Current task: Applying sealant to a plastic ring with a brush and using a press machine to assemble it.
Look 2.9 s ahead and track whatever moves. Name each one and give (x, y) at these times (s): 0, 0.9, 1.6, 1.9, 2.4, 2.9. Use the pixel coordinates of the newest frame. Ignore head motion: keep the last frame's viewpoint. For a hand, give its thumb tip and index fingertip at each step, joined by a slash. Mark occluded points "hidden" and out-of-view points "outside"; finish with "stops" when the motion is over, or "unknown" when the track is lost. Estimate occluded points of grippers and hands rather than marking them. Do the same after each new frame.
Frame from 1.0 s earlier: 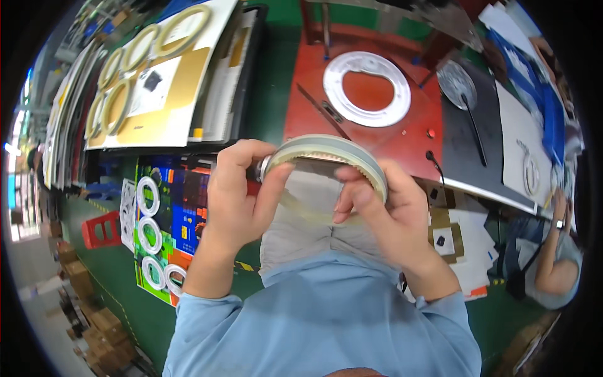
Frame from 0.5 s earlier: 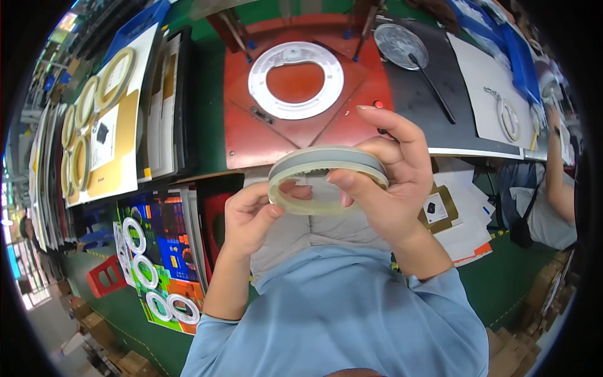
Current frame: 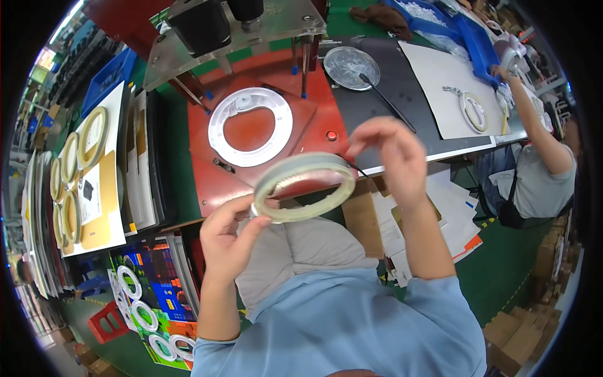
translucent toothed plastic ring with grey band: (304, 187) (287, 192) (285, 233) (273, 252) (294, 254) (287, 249)
black long-handled brush: (388, 102) (391, 83) (327, 176) (298, 188) (367, 228) (362, 219)
left hand: (267, 220)/(262, 195) (247, 219)/(243, 197) (225, 234)/(222, 210) (206, 244)/(202, 231) (259, 268)/(264, 254) (264, 275)/(270, 269)
right hand: (373, 144)/(367, 122) (408, 93)/(405, 93) (370, 181)/(355, 166) (353, 193)/(330, 180) (401, 234)/(378, 212) (403, 198)/(387, 190)

